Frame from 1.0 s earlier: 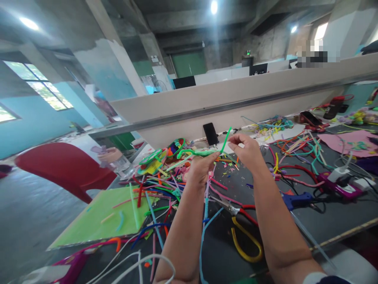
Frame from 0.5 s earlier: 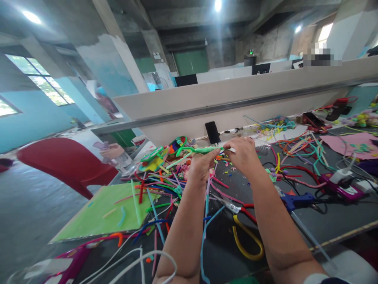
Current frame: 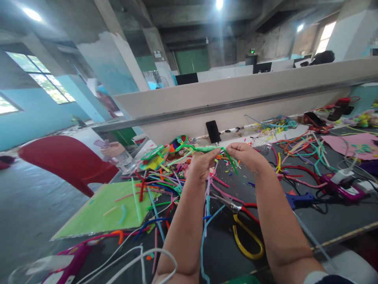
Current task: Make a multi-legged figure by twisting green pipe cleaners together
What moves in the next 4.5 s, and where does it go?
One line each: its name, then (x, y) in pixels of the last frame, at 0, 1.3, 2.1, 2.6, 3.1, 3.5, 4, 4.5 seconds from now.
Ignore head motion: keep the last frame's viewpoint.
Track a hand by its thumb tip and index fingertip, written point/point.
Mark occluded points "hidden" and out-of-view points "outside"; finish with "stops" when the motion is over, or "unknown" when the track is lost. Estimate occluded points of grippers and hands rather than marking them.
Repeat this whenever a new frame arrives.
left hand: (223, 150)/(210, 157) (222, 151)/(219, 153) (217, 151)/(216, 152) (216, 151)/(215, 154) unknown
right hand: (225, 151)/(228, 157) (220, 156)/(223, 153) (224, 154)/(220, 148) (221, 153)/(221, 155) (225, 153)/(230, 157) (227, 155)/(231, 159) (223, 157)/(226, 157) (223, 156)/(221, 151)

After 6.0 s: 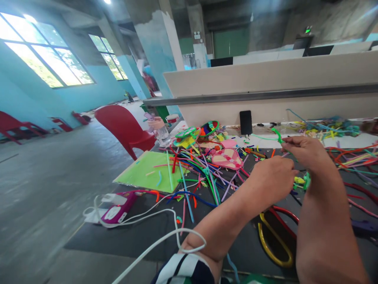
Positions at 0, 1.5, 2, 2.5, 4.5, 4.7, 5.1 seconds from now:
green pipe cleaner figure with lilac and blue stem: (279, 137) (260, 142) (268, 143) (274, 143) (262, 143) (260, 143) (256, 142)
left hand: (299, 174)/(296, 174) (262, 143)/(262, 145) (260, 138)/(258, 134) (288, 151)/(283, 149) (275, 143)/(265, 146) (273, 144)/(262, 148) (268, 143)/(259, 150)
right hand: (283, 145)/(280, 143) (267, 147)/(262, 151) (279, 149)/(276, 154) (287, 145)/(283, 151) (281, 150)/(278, 153) (284, 145)/(278, 147) (289, 146)/(281, 145)

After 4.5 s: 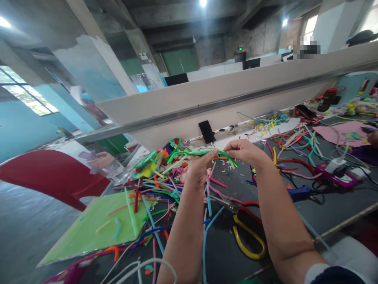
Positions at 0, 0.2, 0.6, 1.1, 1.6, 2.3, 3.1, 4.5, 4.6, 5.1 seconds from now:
green pipe cleaner figure with lilac and blue stem: (209, 153) (209, 153) (203, 154) (192, 155) (192, 156) (195, 152) (204, 154) (213, 157) stops
scissors with yellow and red handles: (240, 215) (240, 215) (240, 215) (241, 218) (241, 218) (269, 234) (264, 189) (254, 185) (253, 184) (259, 180)
left hand: (219, 150)/(214, 154) (218, 151)/(213, 157) (213, 152)/(209, 160) (203, 153)/(199, 162) (206, 154)/(202, 160) (204, 149)/(204, 154) (218, 155)/(217, 158) (231, 162)/(227, 167) (231, 161)/(227, 167) (228, 160)/(222, 167)
right hand: (225, 154)/(225, 157) (228, 149)/(225, 152) (232, 148)/(227, 149) (250, 230)/(244, 202) (256, 235)/(240, 206) (279, 266)/(258, 238) (263, 199)/(261, 179) (257, 192)/(251, 172) (256, 192)/(250, 173) (258, 190)/(252, 176)

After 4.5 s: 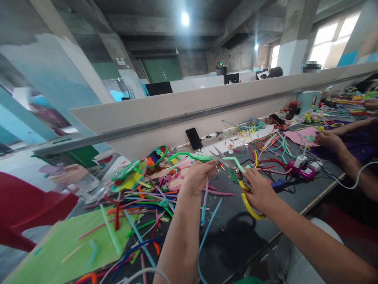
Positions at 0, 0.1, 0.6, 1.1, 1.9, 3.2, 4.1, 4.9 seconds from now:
green pipe cleaner figure with lilac and blue stem: (205, 159) (205, 159) (207, 159) (222, 164) (243, 171) (258, 160) (257, 157) (240, 159)
scissors with yellow and red handles: (240, 181) (240, 181) (245, 177) (262, 167) (258, 165) (275, 156) (290, 158) (292, 179)
left hand: (221, 161)/(217, 167) (220, 161)/(217, 167) (218, 160)/(213, 167) (236, 170)/(232, 172) (250, 184)/(247, 188) (245, 164)/(243, 161) (252, 172)/(250, 160) (240, 160)/(240, 162)
right hand: (243, 187)/(238, 171) (243, 188)/(237, 172) (244, 186)/(239, 174) (247, 175)/(248, 163) (248, 177)/(244, 162) (259, 158)/(265, 152) (261, 159)/(266, 156) (270, 182)/(274, 171)

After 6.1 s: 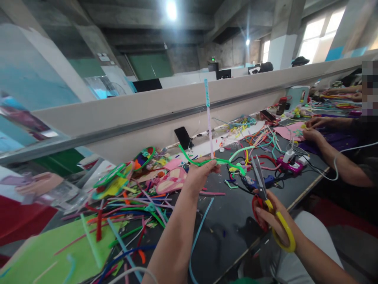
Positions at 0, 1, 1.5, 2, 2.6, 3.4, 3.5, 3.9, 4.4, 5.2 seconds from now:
green pipe cleaner figure with lilac and blue stem: (215, 161) (216, 166) (212, 164) (212, 163) (212, 162) (187, 156) (181, 159) (179, 182) (184, 202) (193, 198)
scissors with yellow and red handles: (265, 201) hidden hidden (253, 203) (255, 203) (246, 202) (240, 199) (217, 172) (218, 171) (225, 169)
left hand: (216, 162)/(217, 163) (216, 167)/(220, 164) (212, 164)/(215, 163) (212, 163)/(216, 163) (213, 162)/(214, 161) (188, 158)/(189, 158) (181, 160)/(182, 158) (179, 181)/(181, 181) (181, 203)/(186, 201) (192, 196)/(195, 194)

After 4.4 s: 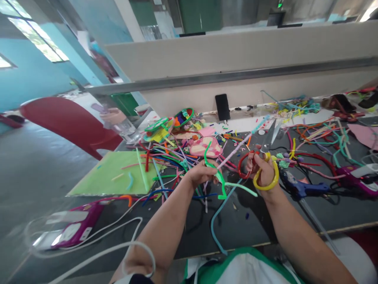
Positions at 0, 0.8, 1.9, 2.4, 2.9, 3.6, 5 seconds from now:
green pipe cleaner figure with lilac and blue stem: (219, 173) (226, 172) (228, 173) (237, 185) (230, 173) (226, 170) (222, 169)
scissors with yellow and red handles: (265, 156) (274, 156) (276, 157) (265, 157) (261, 159) (257, 161) (284, 231)
left hand: (217, 173)/(219, 173) (226, 170)/(227, 169) (227, 170)/(228, 169) (236, 183)/(241, 180) (231, 171)/(231, 169) (225, 165)/(225, 163) (220, 165)/(222, 163)
right hand: (254, 156)/(257, 149) (260, 159)/(268, 151) (265, 155)/(268, 148) (254, 160)/(257, 152) unknown

